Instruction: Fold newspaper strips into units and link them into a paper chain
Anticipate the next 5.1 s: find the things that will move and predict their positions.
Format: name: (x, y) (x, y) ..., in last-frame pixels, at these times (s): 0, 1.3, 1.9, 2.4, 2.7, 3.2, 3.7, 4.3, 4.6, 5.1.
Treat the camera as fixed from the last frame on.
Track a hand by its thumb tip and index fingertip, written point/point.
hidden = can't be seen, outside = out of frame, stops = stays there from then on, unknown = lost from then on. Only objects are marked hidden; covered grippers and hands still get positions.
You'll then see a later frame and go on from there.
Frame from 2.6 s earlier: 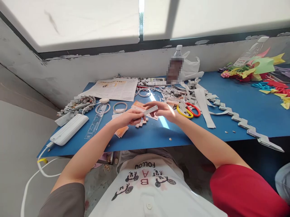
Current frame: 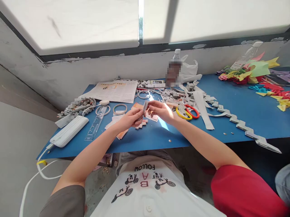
folded newspaper strip: (145, 107) (147, 118) (147, 113) (146, 114) (146, 113) (144, 114) (141, 114) (147, 116) (145, 117) (147, 114)
left hand: (145, 110)/(145, 117) (149, 118)/(146, 120) (145, 116)/(145, 115) (145, 116)/(145, 116) (146, 114)/(145, 114) (146, 112)/(148, 114) (148, 118)/(146, 113) stops
right hand: (149, 107)/(146, 107) (148, 120)/(151, 122) (147, 116)/(146, 111) (148, 116)/(148, 115) (146, 115)/(150, 116) (144, 118)/(145, 116) (145, 121)/(144, 119) (144, 120)/(146, 120) (147, 115)/(145, 119) (146, 113)/(149, 117)

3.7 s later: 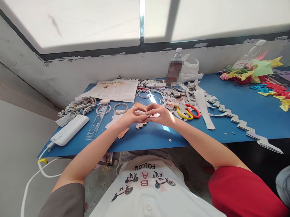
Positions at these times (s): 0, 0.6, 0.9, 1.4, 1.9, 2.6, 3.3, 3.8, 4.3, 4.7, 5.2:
folded newspaper strip: (142, 113) (148, 116) (146, 116) (147, 113) (148, 114) (146, 114) (146, 114) (147, 111) (147, 112) (146, 113) (149, 114)
left hand: (149, 117)/(147, 113) (151, 116)/(148, 112) (148, 115)/(146, 113) (150, 115)/(147, 116) (148, 116)/(147, 117) (149, 115)/(147, 120) (150, 116)/(146, 120) (147, 113)/(147, 115) (147, 111)/(146, 116) (147, 112)/(145, 117) (147, 125)/(145, 121)
right hand: (145, 120)/(144, 119) (144, 120)/(146, 119) (148, 114)/(146, 118) (146, 112)/(149, 117) (147, 119)/(146, 114) (145, 118)/(145, 115) (146, 118)/(149, 116) (148, 115)/(146, 111) (147, 116)/(145, 111) (146, 117)/(146, 113) (149, 114)/(151, 114)

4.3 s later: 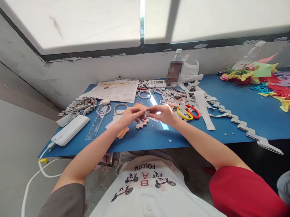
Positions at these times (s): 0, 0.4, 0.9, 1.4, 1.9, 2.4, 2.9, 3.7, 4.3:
folded newspaper strip: (147, 112) (147, 113) (149, 114) (149, 111) (148, 111) (148, 110) (148, 110) (147, 111) (146, 120)
short zigzag paper chain: (142, 124) (142, 124) (142, 121) (144, 114) (144, 114) (144, 113) (144, 114) (142, 118) (141, 122)
left hand: (147, 111)/(146, 116) (147, 113)/(145, 117) (147, 125)/(146, 121) (148, 115)/(148, 110) (148, 116)/(148, 109) (148, 116)/(148, 109) (148, 115)/(148, 109) (146, 112)/(147, 110) (146, 117)/(143, 125)
right hand: (147, 116)/(145, 112) (146, 117)/(146, 113) (149, 115)/(151, 115) (147, 110)/(148, 115) (147, 112)/(148, 115) (147, 112)/(148, 114) (147, 113)/(148, 114) (148, 112)/(145, 114) (145, 122)/(149, 123)

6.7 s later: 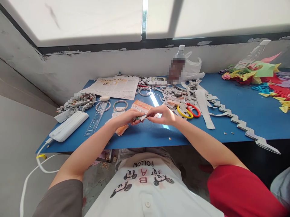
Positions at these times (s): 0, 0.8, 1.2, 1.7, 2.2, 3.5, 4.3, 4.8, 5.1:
folded newspaper strip: (144, 118) (143, 121) (143, 121) (143, 118) (145, 114) (149, 114) (150, 116) (149, 113) (148, 112)
short zigzag paper chain: (138, 119) (137, 121) (137, 121) (138, 119) (140, 115) (144, 113) (144, 115) (144, 113) (144, 113)
left hand: (147, 115)/(142, 122) (146, 120)/(142, 124) (147, 120)/(142, 124) (145, 117)/(141, 122) (145, 112)/(141, 115) (150, 116)/(145, 120) (150, 118)/(146, 122) (146, 116)/(147, 117) (146, 117)/(148, 117)
right hand: (148, 119)/(145, 119) (147, 124)/(144, 126) (147, 124)/(145, 126) (146, 120)/(148, 122) (148, 114)/(151, 118) (150, 114)/(147, 112) (151, 118)/(149, 117) (151, 115)/(148, 113) (149, 116)/(147, 113)

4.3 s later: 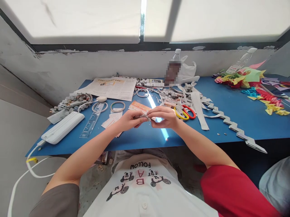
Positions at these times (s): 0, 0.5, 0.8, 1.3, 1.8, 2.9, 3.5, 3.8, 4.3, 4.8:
folded newspaper strip: (148, 118) (147, 115) (146, 114) (145, 114) (145, 114) (146, 116) (146, 112) (144, 111) (142, 112) (143, 114)
left hand: (148, 120)/(144, 124) (144, 118)/(144, 119) (144, 118)/(145, 118) (144, 117)/(145, 117) (146, 116)/(145, 118) (145, 117)/(143, 120) (143, 115)/(144, 114) (143, 113)/(143, 116) (143, 113)/(142, 117) (143, 115)/(142, 120)
right hand: (149, 119)/(147, 119) (149, 117)/(146, 115) (147, 117)/(145, 115) (147, 115)/(145, 114) (146, 114)/(146, 115) (148, 117)/(147, 119) (146, 116)/(144, 111) (147, 111)/(145, 111) (144, 114)/(142, 115) (144, 116)/(145, 117)

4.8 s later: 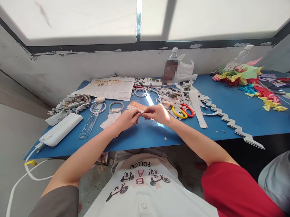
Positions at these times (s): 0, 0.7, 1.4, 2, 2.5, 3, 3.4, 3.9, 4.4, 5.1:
left hand: (141, 114)/(140, 119) (140, 113)/(139, 117) (141, 114)/(140, 118) (143, 112)/(140, 118) (144, 113)/(140, 119) (145, 121)/(143, 121) (145, 123)/(142, 122) (144, 122)/(141, 122) (139, 113)/(142, 110) (139, 114)/(144, 110)
right hand: (142, 116)/(143, 117) (141, 116)/(141, 114) (142, 114)/(143, 114) (143, 118)/(141, 111) (144, 116)/(142, 113) (144, 118)/(142, 115) (144, 119)/(141, 117) (144, 118)/(141, 116) (146, 113)/(144, 113) (146, 115)/(143, 115)

